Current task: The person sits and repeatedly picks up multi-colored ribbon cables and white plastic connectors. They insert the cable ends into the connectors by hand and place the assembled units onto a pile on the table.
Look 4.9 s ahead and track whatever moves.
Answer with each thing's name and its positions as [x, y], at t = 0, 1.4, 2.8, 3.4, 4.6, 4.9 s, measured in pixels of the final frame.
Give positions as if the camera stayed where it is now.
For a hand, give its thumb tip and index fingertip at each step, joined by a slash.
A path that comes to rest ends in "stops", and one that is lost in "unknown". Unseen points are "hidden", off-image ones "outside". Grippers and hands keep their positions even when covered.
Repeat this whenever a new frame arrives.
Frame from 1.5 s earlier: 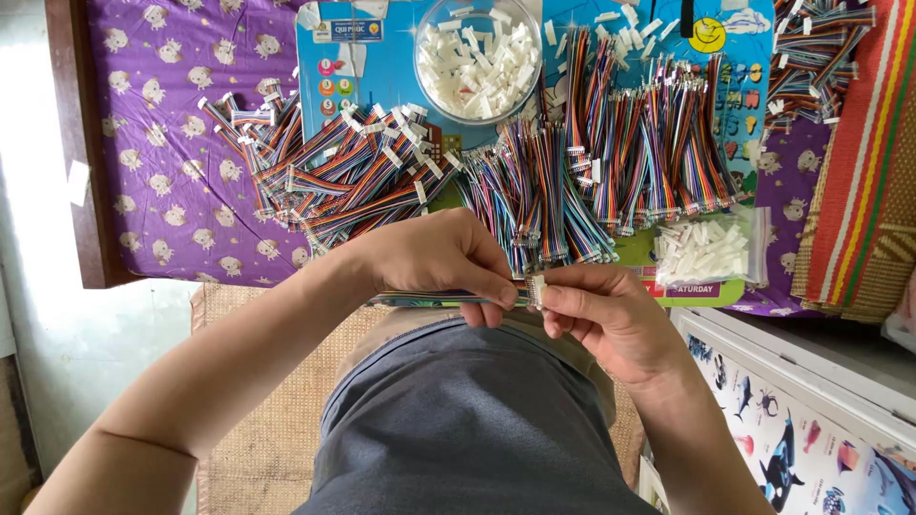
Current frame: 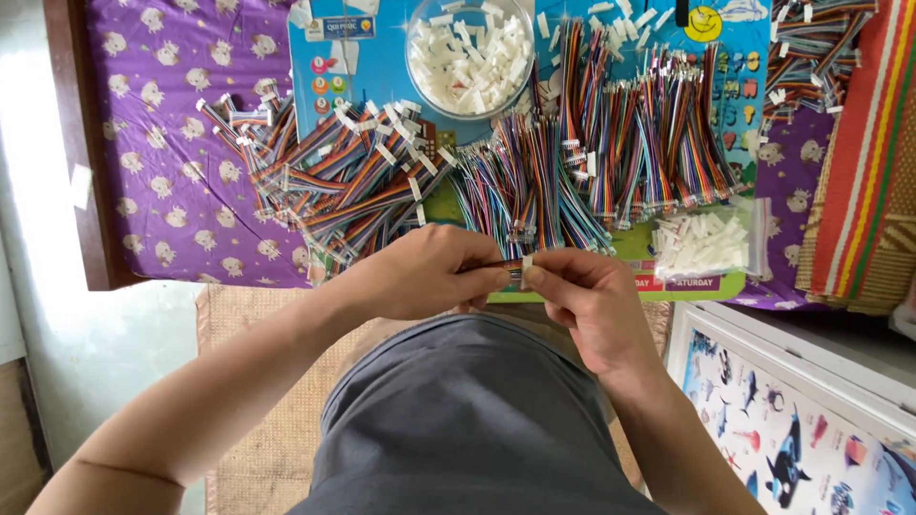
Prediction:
multicolored ribbon cable: [479, 269] [466, 284] hidden hidden hidden hidden
multicolored ribbon cable: hidden hidden [562, 189] [513, 216] [496, 287] [487, 297]
left hand: [501, 274]/[496, 293] [499, 260]/[492, 265] [532, 244]/[535, 240] [522, 168]/[537, 186] [549, 259]/[548, 267] [545, 249]/[546, 269]
right hand: [527, 273]/[528, 262] [530, 270]/[524, 261] [579, 241]/[572, 249] [526, 292]/[529, 311] [571, 202]/[552, 255] [549, 198]/[537, 238]

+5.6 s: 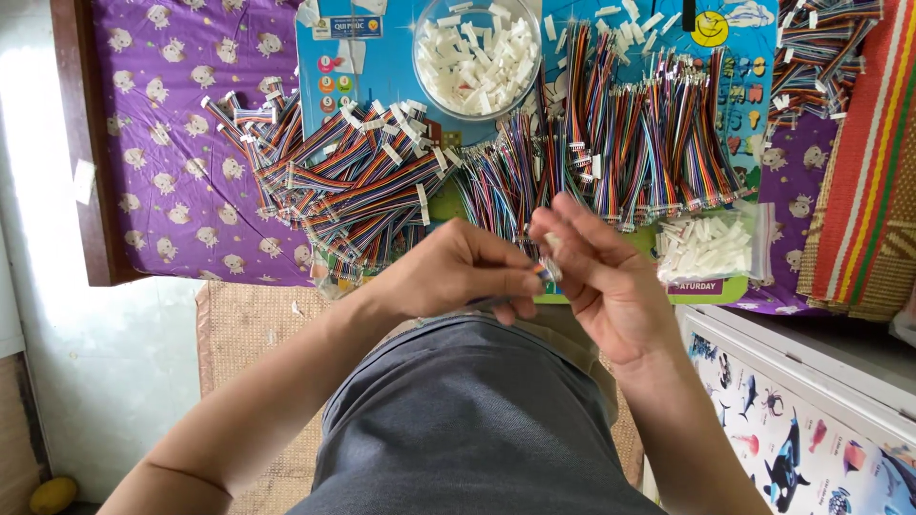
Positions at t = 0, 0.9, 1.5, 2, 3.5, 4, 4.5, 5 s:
multicolored ribbon cable: [487, 298] [457, 302] [458, 299] [457, 300] [453, 297] stops
small white plastic connector: [551, 242] [546, 281] [546, 287] [549, 289] [541, 289] [549, 274] [543, 287] [540, 282]
left hand: [538, 286]/[542, 296] [523, 308]/[529, 305] [522, 305]/[531, 304] [524, 307]/[534, 309] [519, 308]/[525, 307] [518, 295]/[524, 293] [517, 303]/[526, 303] [515, 298]/[523, 300]
right hand: [563, 256]/[567, 199] [562, 295]/[548, 271] [562, 294]/[549, 274] [560, 295]/[546, 274] [554, 296]/[536, 280] [563, 274]/[541, 263] [553, 289]/[536, 271] [553, 290]/[539, 271]

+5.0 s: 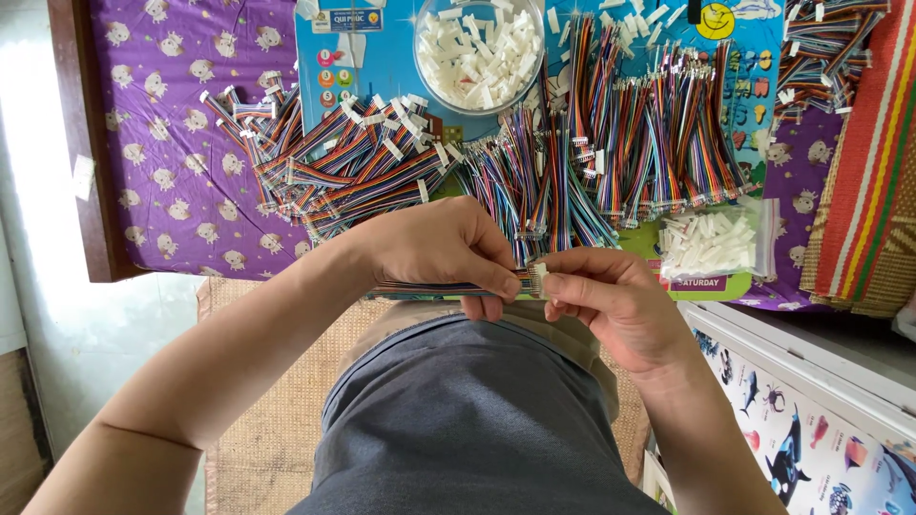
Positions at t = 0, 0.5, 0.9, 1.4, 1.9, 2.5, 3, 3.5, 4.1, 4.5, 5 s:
multicolored ribbon cable: [451, 290] [451, 291] [452, 293] [446, 290] [446, 281] [461, 279] [468, 273] [472, 266] [345, 155] hidden hidden
small white plastic connector: [541, 278] [538, 281] [535, 282] [529, 284] [528, 270] [525, 268] [525, 263] [511, 262] hidden hidden hidden
left hand: [516, 294]/[524, 296] [514, 297]/[523, 296] [510, 296]/[520, 295] [506, 300]/[515, 299] [504, 280]/[513, 283] [514, 280]/[521, 291] [517, 265]/[516, 285] [499, 266]/[482, 277] [413, 186]/[376, 132] [417, 208]/[388, 162] [422, 194]/[412, 160]
right hand: [554, 286]/[540, 266] [546, 286]/[533, 270] [542, 287]/[530, 273] [534, 286]/[524, 273] [527, 274]/[525, 261] [521, 273]/[523, 262] [519, 270]/[517, 257] [510, 265]/[510, 252] [509, 58]/[502, 38] [459, 61]/[485, 48] outside/[472, 29]

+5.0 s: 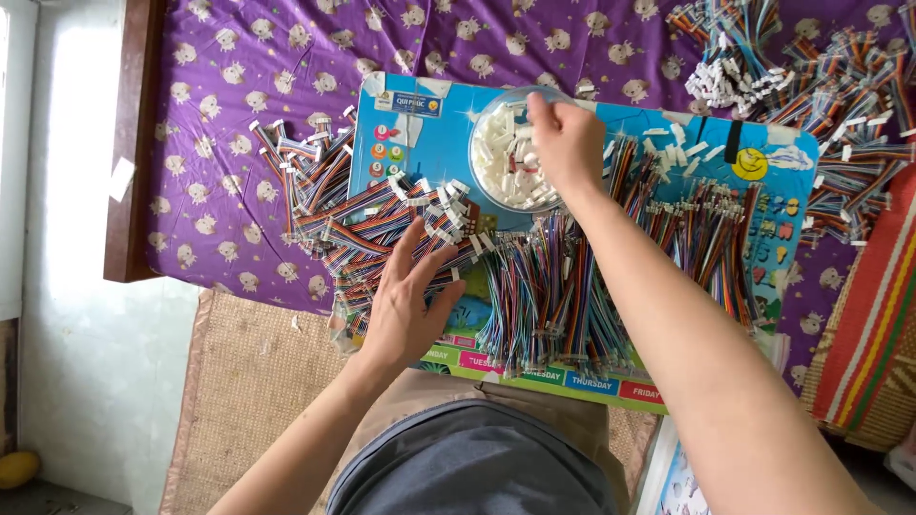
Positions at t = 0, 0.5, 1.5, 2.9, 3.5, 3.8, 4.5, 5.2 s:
handful of white connectors: [541, 154] [553, 167] [662, 329] [605, 399] [658, 393] [644, 396] [641, 412] [635, 412]
multicolored ribbon cable: hidden hidden hidden [558, 312] [550, 408] [541, 412] [533, 409] [533, 402]
left hand: [460, 283]/[456, 249] [478, 303]/[476, 276] [572, 337]/[584, 323] [578, 258]/[588, 269] [615, 402]/[604, 416] [609, 407]/[602, 420] [589, 393]/[584, 402] [588, 392]/[585, 401]
right hand: [532, 98]/[530, 131] [563, 110]/[538, 134] [695, 296]/[674, 279] [556, 388]/[558, 411] [612, 350]/[603, 376] [607, 346]/[599, 369] [621, 349]/[605, 393] [618, 352]/[603, 397]

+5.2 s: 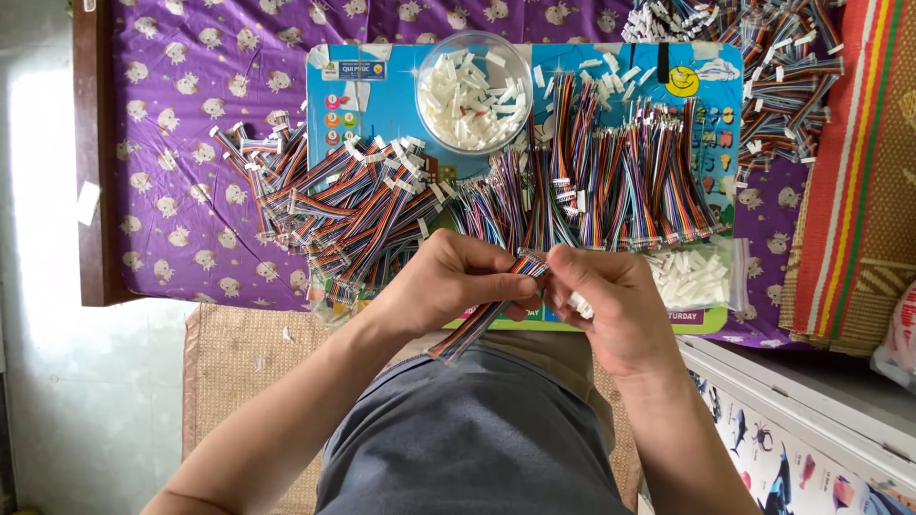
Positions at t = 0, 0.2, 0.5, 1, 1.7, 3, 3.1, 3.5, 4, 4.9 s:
handful of white connectors: [581, 303] [577, 300] [573, 291] [558, 283] [556, 312] [571, 301] [571, 301] [565, 297] [557, 291] [548, 288]
multicolored ribbon cable: [487, 310] [487, 318] [492, 293] [477, 313] [464, 309] [431, 302] [431, 302] [429, 297] [430, 299] [457, 280]
small white plastic connector: hidden hidden hidden hidden hidden [521, 285] [521, 284] [516, 283] [510, 283] [504, 277]
left hand: [533, 287]/[532, 297] [541, 290]/[537, 304] [532, 265]/[532, 276] [523, 303]/[526, 308] [511, 311]/[514, 314] [502, 309]/[508, 306] [500, 308]/[506, 305] [496, 302]/[504, 300] [491, 300]/[497, 299] [491, 282]/[489, 304]
right hand: [557, 250]/[553, 298] [535, 245]/[531, 273] [573, 228]/[537, 267] [555, 260]/[536, 241] [527, 286]/[511, 275] [532, 293]/[517, 282] [532, 293]/[516, 280] [529, 292]/[512, 279] [519, 288]/[508, 278] [507, 286]/[507, 273]

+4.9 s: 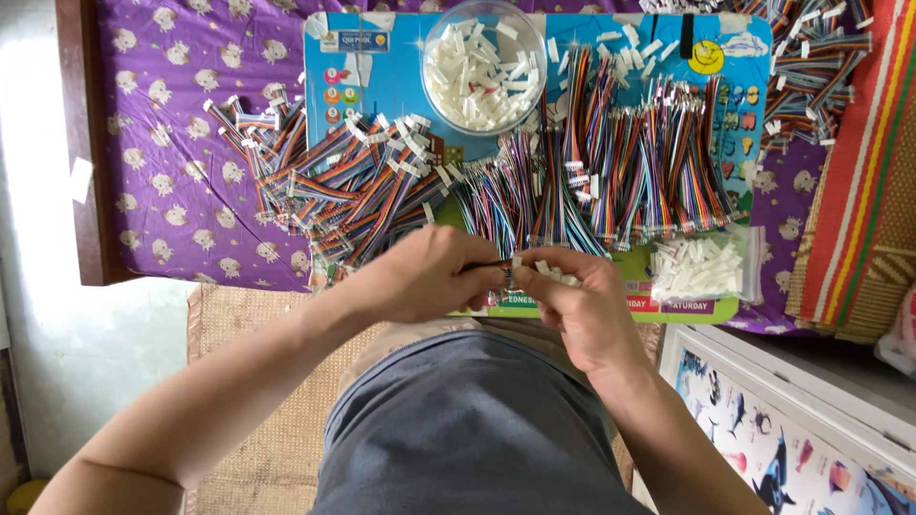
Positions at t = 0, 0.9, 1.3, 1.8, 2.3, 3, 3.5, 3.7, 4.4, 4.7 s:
handful of white connectors: [558, 278] hidden hidden [579, 284] hidden hidden hidden hidden [589, 268] [581, 289]
multicolored ribbon cable: [465, 272] [349, 152] stops
small white plastic connector: [515, 269] [399, 153] stops
multicolored ribbon cable: hidden hidden [555, 193] [542, 208] [493, 271] [491, 296] [489, 303] [485, 301] [497, 282] [492, 283]
left hand: [500, 271]/[497, 293] [505, 254]/[501, 240] [542, 232]/[532, 247] [552, 263]/[561, 268] [535, 208]/[540, 223] [554, 265]/[540, 287] [555, 269]/[549, 287] [562, 268]/[558, 282] [540, 256]/[543, 268] [531, 255]/[534, 267]
right hand: [515, 275]/[516, 261] [610, 258]/[608, 282] [568, 243]/[564, 264] [536, 283]/[534, 286] [558, 296]/[540, 298] [562, 233]/[549, 237] [559, 237]/[547, 234] [564, 237]/[550, 233] [589, 237]/[553, 218] [565, 253]/[542, 236]

